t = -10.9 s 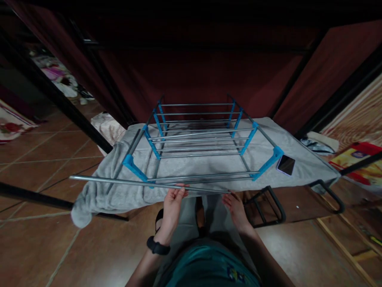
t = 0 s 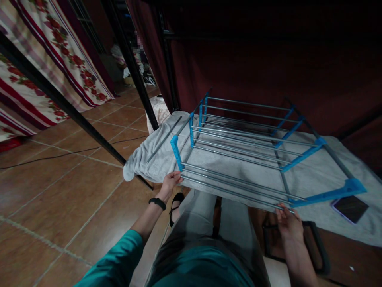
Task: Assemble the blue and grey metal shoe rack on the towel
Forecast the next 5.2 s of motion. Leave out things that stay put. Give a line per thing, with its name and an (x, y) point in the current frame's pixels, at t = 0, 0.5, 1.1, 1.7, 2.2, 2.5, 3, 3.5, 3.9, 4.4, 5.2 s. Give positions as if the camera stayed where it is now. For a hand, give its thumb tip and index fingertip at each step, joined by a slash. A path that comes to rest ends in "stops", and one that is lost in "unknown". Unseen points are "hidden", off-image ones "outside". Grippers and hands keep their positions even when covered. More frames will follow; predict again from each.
grey metal rod: (232, 193) (224, 186) (227, 187) (227, 187) (227, 190) (228, 191) (235, 194) (236, 194) (239, 196) (238, 196) (236, 194)
right hand: (282, 209)/(290, 210) (280, 202)/(285, 206) (282, 201)/(286, 208) (282, 201)/(284, 206) (280, 203)/(282, 205) (280, 205)/(282, 206) (282, 209)/(283, 208) (282, 211)/(284, 210) (282, 211)/(284, 209) (282, 207)/(284, 209) (282, 207)/(283, 207)

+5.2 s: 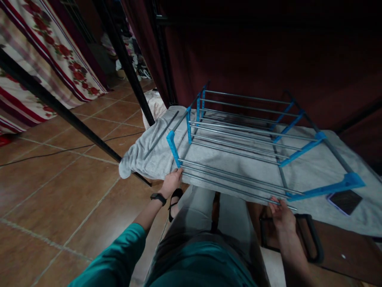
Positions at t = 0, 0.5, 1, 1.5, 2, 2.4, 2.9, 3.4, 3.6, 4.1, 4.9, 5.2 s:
left hand: (180, 176)/(183, 174) (184, 170)/(182, 169) stops

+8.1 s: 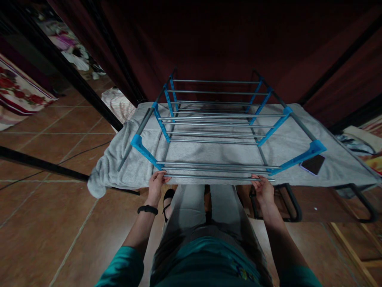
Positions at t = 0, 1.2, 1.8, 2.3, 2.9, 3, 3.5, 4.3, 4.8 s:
grey metal rod: (215, 177) (216, 177) (216, 177) (216, 177) (215, 178) (216, 178) (216, 177) (216, 181) (208, 184)
left hand: (164, 172)/(165, 173) (165, 173)/(165, 173) (165, 173)/(165, 173) (164, 172)/(165, 173) (164, 173)/(164, 173) (164, 173)/(165, 173) (164, 173)/(165, 173) (163, 176)/(162, 175) (167, 181)/(166, 178)
right hand: (260, 177)/(260, 177) (260, 178)/(259, 177) (260, 178)/(260, 177) (260, 178)/(260, 177) (259, 178)/(259, 177) (260, 178)/(259, 177) (260, 178)/(260, 177) (259, 182)/(261, 180) (252, 186)/(253, 185)

